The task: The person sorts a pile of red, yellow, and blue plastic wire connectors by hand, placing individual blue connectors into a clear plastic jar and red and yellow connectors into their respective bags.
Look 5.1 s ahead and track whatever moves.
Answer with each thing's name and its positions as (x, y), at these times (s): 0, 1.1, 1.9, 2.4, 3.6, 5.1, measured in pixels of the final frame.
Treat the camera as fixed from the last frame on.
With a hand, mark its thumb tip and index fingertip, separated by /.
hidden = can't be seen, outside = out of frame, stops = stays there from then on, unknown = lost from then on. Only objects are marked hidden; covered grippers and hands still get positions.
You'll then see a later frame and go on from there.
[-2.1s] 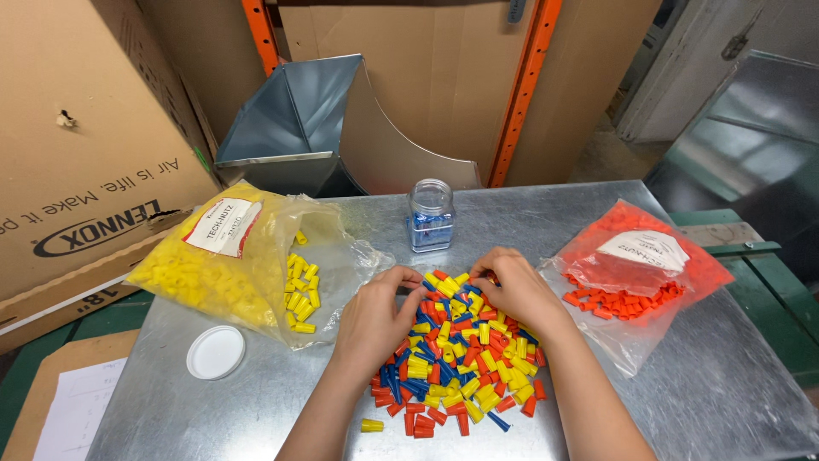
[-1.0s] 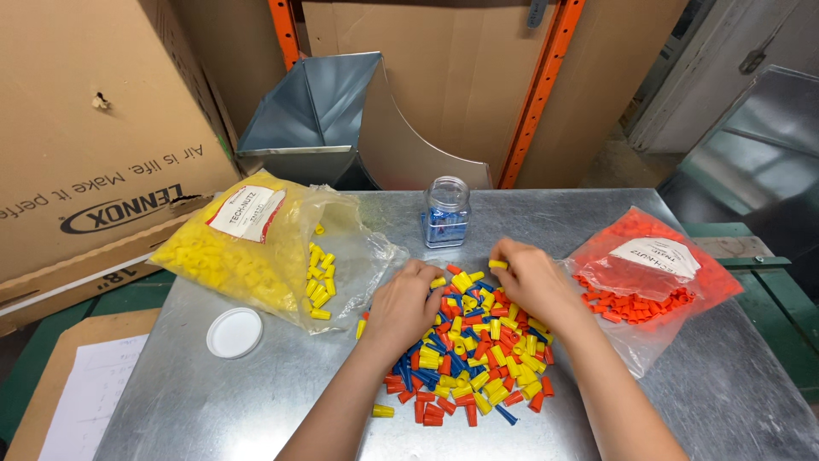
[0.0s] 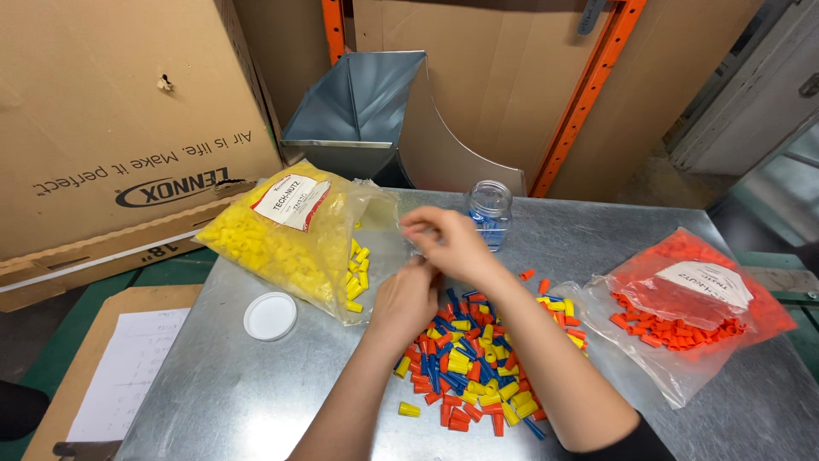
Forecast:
left hand: (433, 281)/(435, 284) (489, 202)/(493, 183) (464, 312)/(462, 293) (459, 303)/(462, 291) (441, 253)/(439, 240) (466, 326)/(465, 316)
right hand: (412, 242)/(397, 222) (479, 299)/(474, 290) (509, 199)/(505, 190) (479, 302)/(469, 289) (474, 308)/(468, 305) (512, 230)/(506, 219)

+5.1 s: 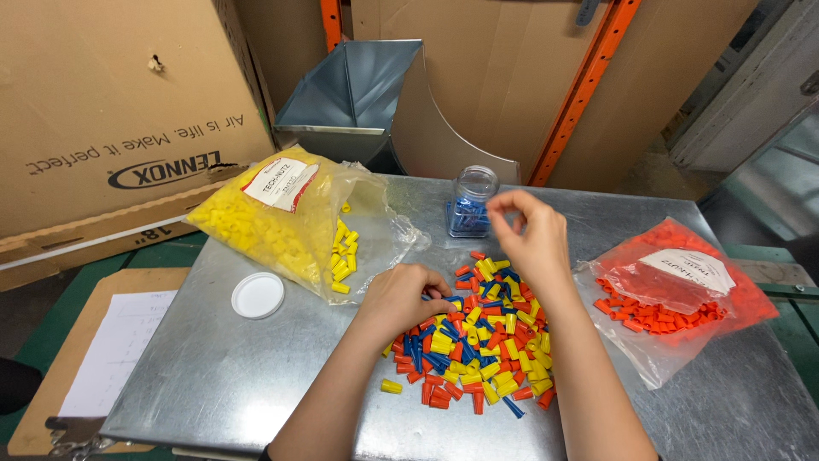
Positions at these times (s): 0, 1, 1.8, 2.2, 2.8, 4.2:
yellow wire connector: hidden hidden (478, 271) (355, 222) hidden hidden
left hand: (448, 308)/(449, 298) (443, 292)/(447, 280) (456, 287)/(460, 272) (444, 290)/(438, 289) (426, 283)/(427, 268) (436, 271)/(429, 245)
right hand: (496, 213)/(490, 202) (495, 292)/(492, 281) (481, 285)/(484, 277) (388, 233)/(391, 213) (466, 276)/(455, 263) (651, 312)/(638, 289)

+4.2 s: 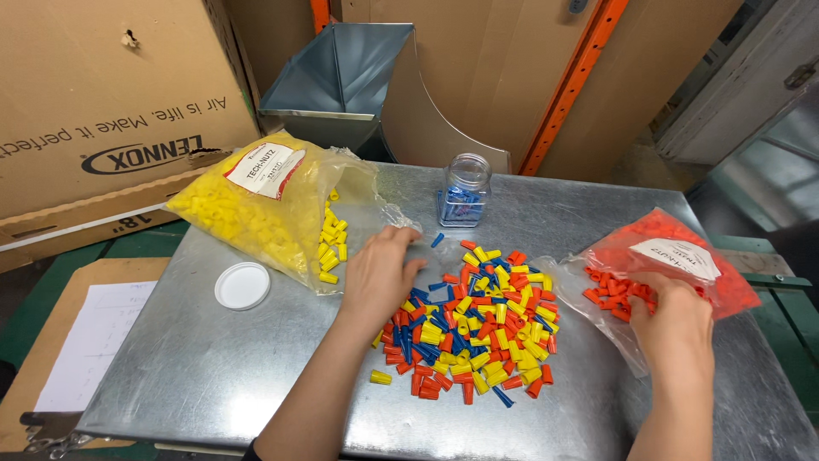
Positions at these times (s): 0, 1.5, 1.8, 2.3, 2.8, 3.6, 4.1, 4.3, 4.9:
red wire connector: hidden (517, 258) (517, 258) (522, 257) (595, 256) hidden hidden hidden hidden
yellow wire connector: hidden (472, 263) (472, 263) (472, 263) (472, 263) (460, 261) (453, 261) hidden hidden
yellow wire connector: hidden (483, 254) (483, 254) (483, 254) (483, 254) (469, 252) (460, 251) (436, 241) hidden
left hand: (428, 261)/(421, 235) (445, 268)/(443, 252) (452, 280)/(460, 267) (454, 280)/(459, 270) (459, 275)/(465, 256) (463, 270)/(463, 268) (448, 265)/(451, 258) (371, 224)/(365, 206) (404, 271)/(408, 268)
right hand: (640, 302)/(629, 279) (627, 288)/(608, 265) (523, 260)/(507, 248) (522, 275)/(516, 260) (613, 287)/(602, 266) (478, 259)/(473, 252) (470, 255)/(461, 246) (442, 241)/(435, 231) (408, 224)/(395, 222)

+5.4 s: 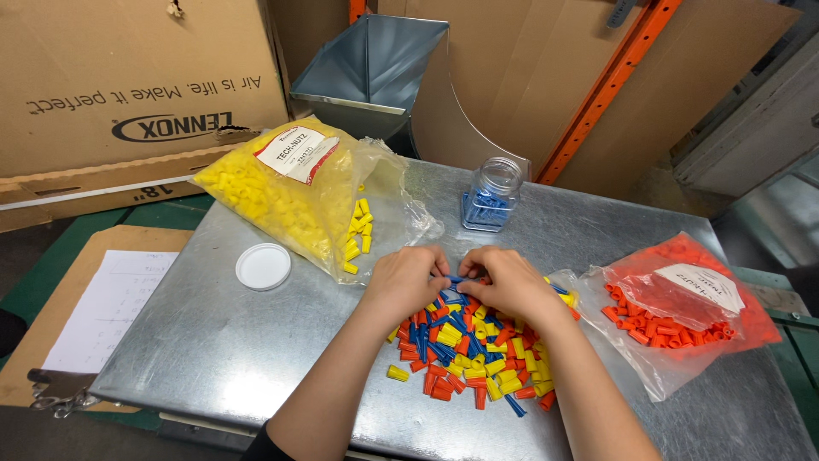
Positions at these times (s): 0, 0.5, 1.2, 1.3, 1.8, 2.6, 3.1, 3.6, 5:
blue plastic connector: (454, 278) (456, 223) (469, 220) (472, 220) (499, 169) hidden hidden hidden hidden
blue plastic connector: hidden (464, 279) (509, 175) hidden hidden hidden hidden hidden hidden
blue plastic connector: hidden hidden hidden hidden hidden hidden hidden (445, 276) (466, 218)
blue plastic connector: hidden hidden hidden hidden hidden hidden hidden (469, 272) (539, 190)
left hand: (442, 285)/(443, 279) (452, 235)/(448, 226) (462, 230)/(458, 221) (465, 228)/(460, 220) (503, 169)/(507, 160) (443, 266)/(452, 252) (430, 271)/(438, 262) (432, 285)/(442, 270) (459, 240)/(461, 227)
right hand: (465, 284)/(463, 277) (473, 277)/(471, 264) (512, 182)/(504, 171) (515, 187)/(511, 163) (522, 235)/(518, 224) (499, 261)/(491, 245) (448, 293)/(449, 279) (466, 282)/(468, 278) (518, 202)/(519, 195)

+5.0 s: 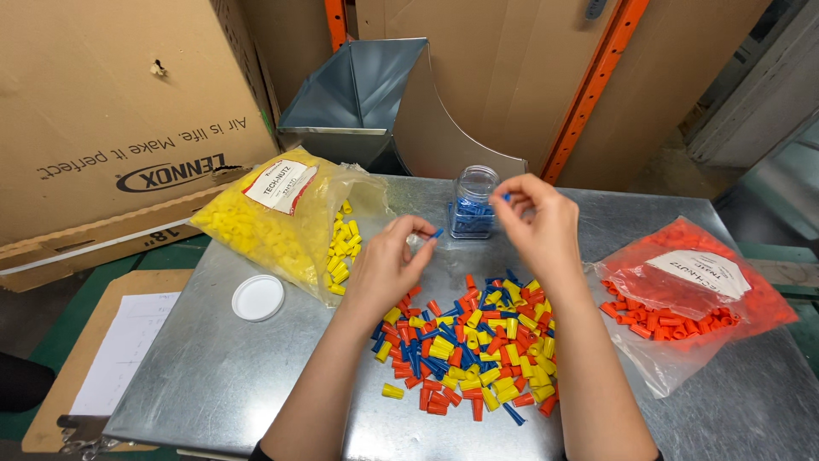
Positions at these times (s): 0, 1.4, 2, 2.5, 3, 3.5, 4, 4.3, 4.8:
yellow wire connector: hidden (518, 288) (503, 266) (361, 240) hidden hidden hidden hidden hidden
red wire connector: hidden hidden hidden hidden (444, 308) (610, 315) hidden hidden hidden
yellow wire connector: hidden hidden hidden hidden hidden hidden (420, 322) (450, 308) (615, 350)
left hand: (432, 255)/(434, 242) (430, 308)/(433, 303) (424, 320)/(428, 311) (417, 326)/(421, 314) (406, 323)/(412, 306) (422, 327)/(421, 314) (424, 329)/(422, 321) (453, 312)/(444, 298) (623, 347)/(584, 310)
right hand: (487, 211)/(487, 204) (516, 298)/(517, 292) (512, 276)/(516, 265) (372, 251)/(371, 235) (439, 313)/(439, 304) (590, 327)/(594, 320) (681, 339)/(669, 325) (697, 351)/(690, 337) (603, 364)/(612, 329)

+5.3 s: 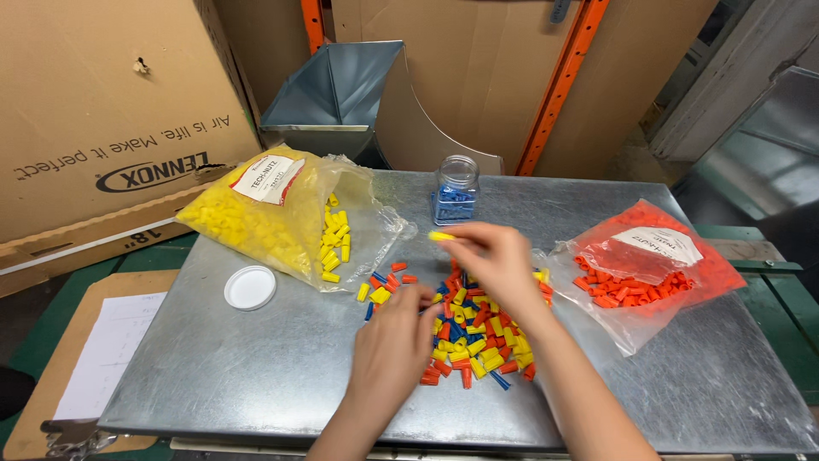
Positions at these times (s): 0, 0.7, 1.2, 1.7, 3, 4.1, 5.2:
red wire connector: (409, 278) (408, 279) (581, 266) hidden hidden hidden hidden
blue plastic connector: hidden hidden hidden hidden hidden (381, 282) (455, 156)
left hand: (438, 305)/(437, 302) (386, 296)/(388, 277) (390, 290)/(396, 272) (393, 295)/(394, 281) (441, 286)/(434, 273) (362, 296)/(381, 280) (461, 163)/(455, 152)
right hand: (445, 236)/(442, 226) (408, 284)/(407, 274) (590, 291)/(590, 278) (405, 270)/(394, 263) (511, 391)/(516, 374) (502, 258)/(490, 251) (494, 176)/(485, 163)

